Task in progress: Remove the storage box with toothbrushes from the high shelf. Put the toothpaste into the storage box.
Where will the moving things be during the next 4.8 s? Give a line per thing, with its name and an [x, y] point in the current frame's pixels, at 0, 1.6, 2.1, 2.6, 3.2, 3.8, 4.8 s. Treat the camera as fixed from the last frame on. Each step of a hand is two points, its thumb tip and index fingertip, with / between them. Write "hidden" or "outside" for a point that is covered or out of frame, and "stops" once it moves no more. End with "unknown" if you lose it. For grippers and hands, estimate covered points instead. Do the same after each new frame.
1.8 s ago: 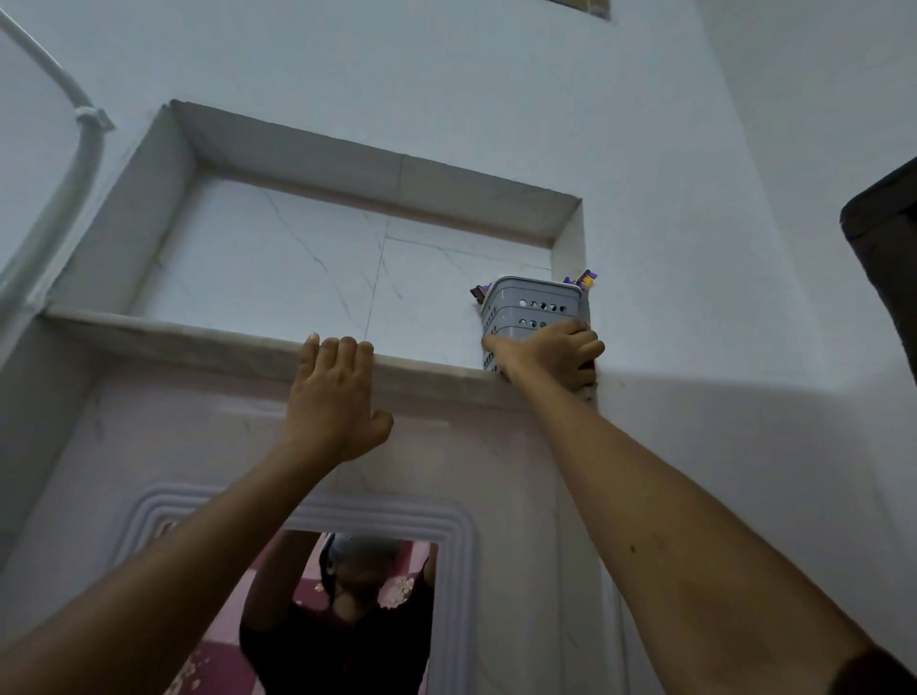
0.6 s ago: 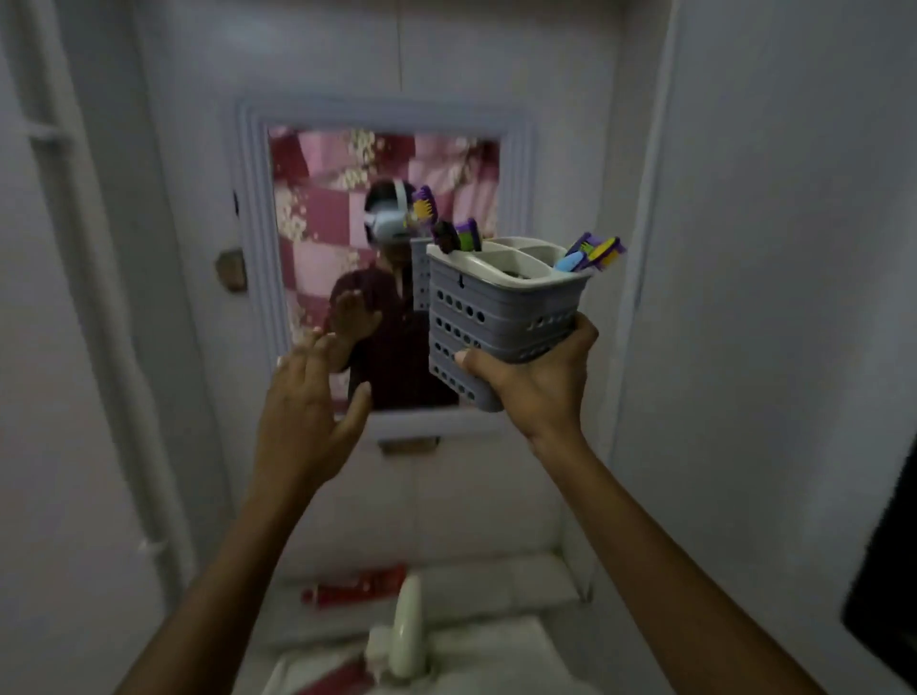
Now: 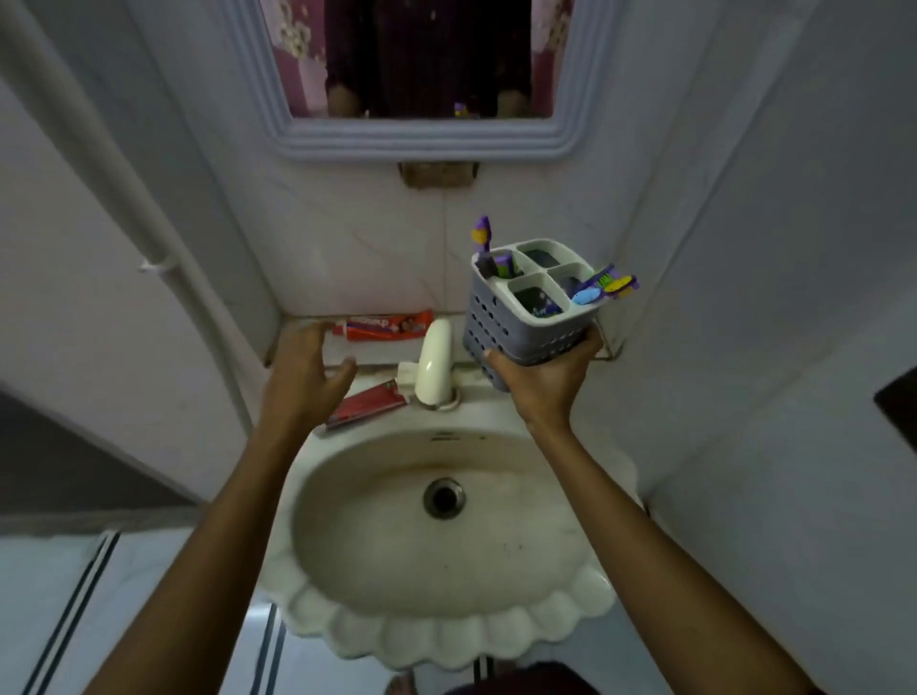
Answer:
gray perforated toothbrush storage box: [532, 308] [509, 375] stops
dark red toothpaste tube with white cap: [364, 404] [408, 246] [501, 309] [507, 341] [504, 335] [510, 334] [494, 335]
bright red toothpaste tube with red cap: [383, 327] [383, 327] [383, 327] [386, 320] [359, 270] [510, 332] [538, 327]
left hand: [353, 359]/[331, 328] [406, 253]/[389, 227] [502, 314]/[501, 282] [365, 346]/[361, 318] [344, 261]/[340, 248] [515, 305]/[511, 281] [545, 308]/[534, 292]
right hand: [489, 354]/[571, 319] [482, 429]/[531, 379] [483, 432]/[527, 374] [483, 430]/[528, 380] [485, 435]/[530, 376] [476, 430]/[534, 376] [476, 427]/[529, 378]

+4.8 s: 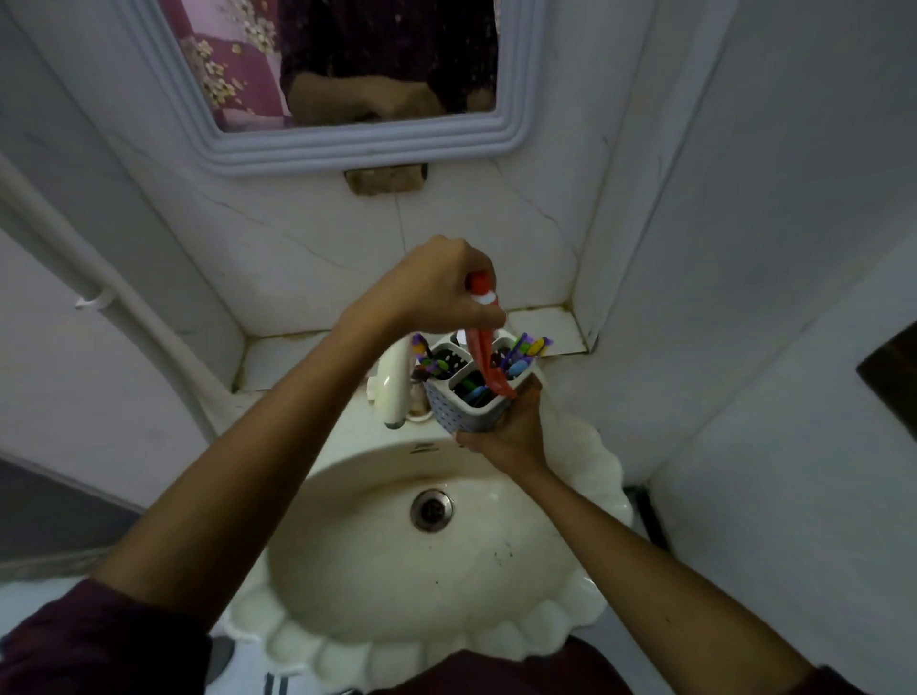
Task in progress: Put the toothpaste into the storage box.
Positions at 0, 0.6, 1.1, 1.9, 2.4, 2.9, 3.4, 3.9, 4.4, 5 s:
gray perforated toothbrush storage box: [479, 384] [477, 385] [479, 388] [491, 377] stops
bright red toothpaste tube with red cap: [484, 337] [487, 347] [486, 361] [492, 365] [534, 381] [522, 362] [490, 341] [498, 365] [473, 340] [462, 365]
left hand: [502, 311]/[490, 295] [507, 322]/[496, 306] [507, 353]/[502, 313] [470, 365]/[498, 261] [473, 360]/[482, 354] [463, 372]/[473, 370] [479, 371]/[471, 372] [493, 379]/[472, 365] [493, 337]/[477, 341] [483, 348]/[466, 338]
right hand: [451, 436]/[504, 379] [452, 435]/[506, 371] [450, 435]/[506, 380] [450, 434]/[499, 376] [453, 435]/[487, 389] [453, 419]/[494, 383] [465, 402]/[489, 380] [460, 430]/[495, 383] [470, 428]/[483, 397] [463, 427]/[482, 383]

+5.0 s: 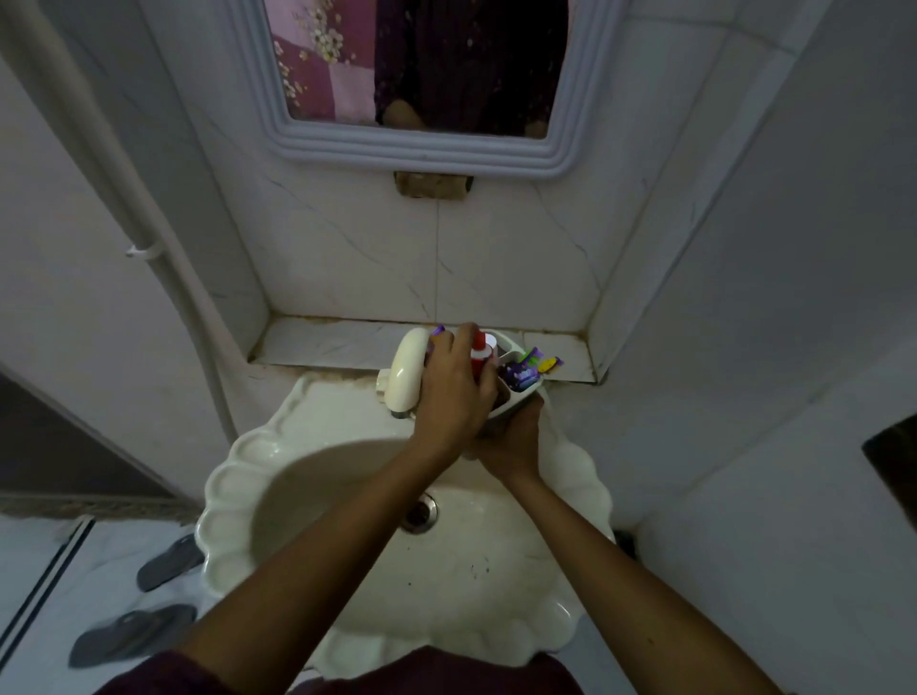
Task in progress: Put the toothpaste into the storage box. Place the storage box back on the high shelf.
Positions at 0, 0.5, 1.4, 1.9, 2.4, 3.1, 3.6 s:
gray perforated toothbrush storage box: [504, 384] [503, 384] [518, 343] outside hidden hidden hidden
dark red toothpaste tube with white cap: [490, 344] [484, 343] [522, 281] outside hidden hidden hidden
bright red toothpaste tube with red cap: [480, 358] [498, 355] [535, 347] hidden hidden hidden hidden
left hand: [496, 357]/[481, 345] [503, 374]/[495, 366] [384, 281]/[372, 253] outside unknown
right hand: [463, 431]/[489, 392] [456, 433]/[504, 390] [476, 394]/[558, 344] outside unknown

